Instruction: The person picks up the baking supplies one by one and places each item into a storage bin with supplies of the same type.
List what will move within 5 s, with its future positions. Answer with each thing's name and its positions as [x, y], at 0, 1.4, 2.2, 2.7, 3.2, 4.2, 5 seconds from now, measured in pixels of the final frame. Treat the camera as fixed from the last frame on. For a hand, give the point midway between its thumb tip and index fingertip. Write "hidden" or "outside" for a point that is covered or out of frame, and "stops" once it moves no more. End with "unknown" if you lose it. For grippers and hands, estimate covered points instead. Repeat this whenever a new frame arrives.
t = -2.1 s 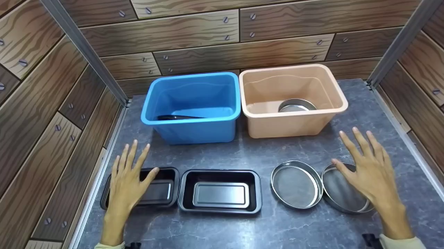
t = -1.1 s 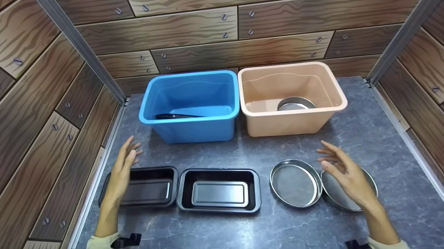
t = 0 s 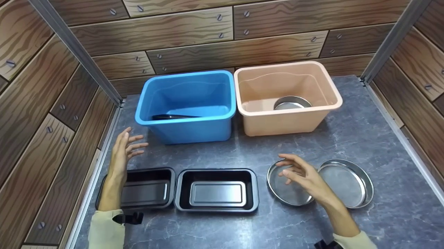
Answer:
black rectangular loaf pan: [216, 191] [216, 191] [216, 191] [216, 190] [216, 190] [217, 182] [219, 162]
left hand: [139, 133] [144, 121] [146, 117] stops
right hand: [285, 166] [270, 177] [260, 184] [256, 185] [253, 185] [256, 177] [263, 161]

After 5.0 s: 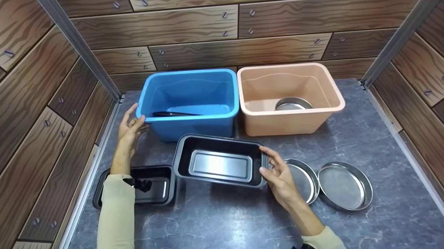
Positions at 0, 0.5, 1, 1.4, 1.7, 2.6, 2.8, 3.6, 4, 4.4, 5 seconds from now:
black rectangular loaf pan: [221, 161] [222, 143] [219, 124] [215, 112] [214, 107] [208, 95] [207, 94] [204, 93] [202, 94] [202, 96] [206, 101]
right hand: [265, 161] [269, 145] [269, 129] [265, 117] [262, 110] [252, 97] [250, 95] [242, 91] [239, 90] [236, 92] [229, 93]

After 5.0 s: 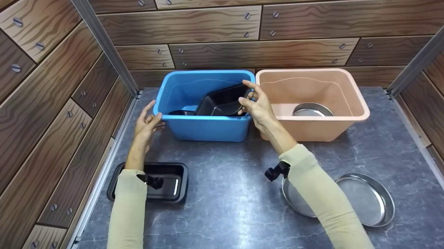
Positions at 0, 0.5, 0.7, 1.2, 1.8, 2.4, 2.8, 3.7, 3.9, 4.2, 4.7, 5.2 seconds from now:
black rectangular loaf pan: [223, 102] [224, 104] [224, 105] [222, 105] [206, 111] stops
right hand: [247, 95] [247, 96] [247, 96] [247, 96] [245, 95] [246, 100] [248, 103] [239, 120] [234, 124] [228, 132] [222, 140] [218, 147]

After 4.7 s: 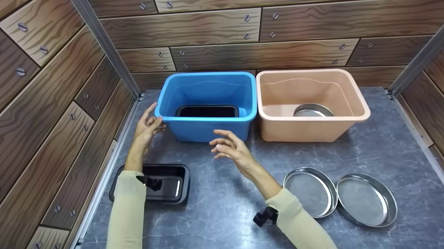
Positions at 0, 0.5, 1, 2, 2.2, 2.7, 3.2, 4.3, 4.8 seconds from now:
black rectangular loaf pan: [150, 184] [150, 184] [150, 184] [150, 184] [150, 184] [151, 182] [158, 181] [175, 176] [184, 168]
right hand: [223, 141] [219, 148] [210, 161] [196, 177] [193, 179] [193, 177] [197, 176] [211, 166] [223, 158]

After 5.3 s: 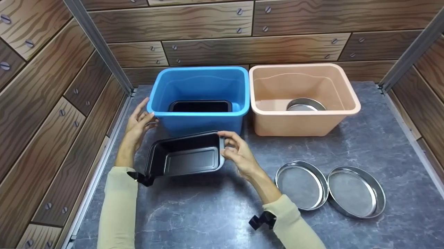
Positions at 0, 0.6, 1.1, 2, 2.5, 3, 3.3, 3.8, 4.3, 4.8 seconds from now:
black rectangular loaf pan: [185, 154] [193, 144] [197, 136] [206, 114] [211, 102] [214, 92] [214, 91] [213, 91] [210, 96] [211, 98]
right hand: [227, 145] [238, 137] [244, 132] [255, 112] [260, 102] [258, 94] [255, 92] [251, 90] [243, 92] [242, 93]

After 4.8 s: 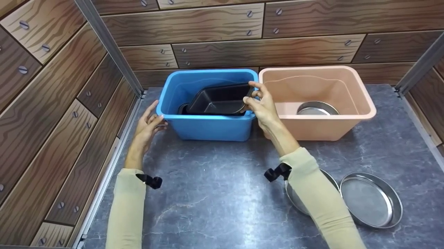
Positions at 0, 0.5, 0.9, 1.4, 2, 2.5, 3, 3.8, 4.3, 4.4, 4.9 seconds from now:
right hand: [252, 96] [251, 97] [251, 97] [251, 97] [251, 97] [249, 97] [248, 98] [259, 96] [269, 97] [271, 98] [287, 100]

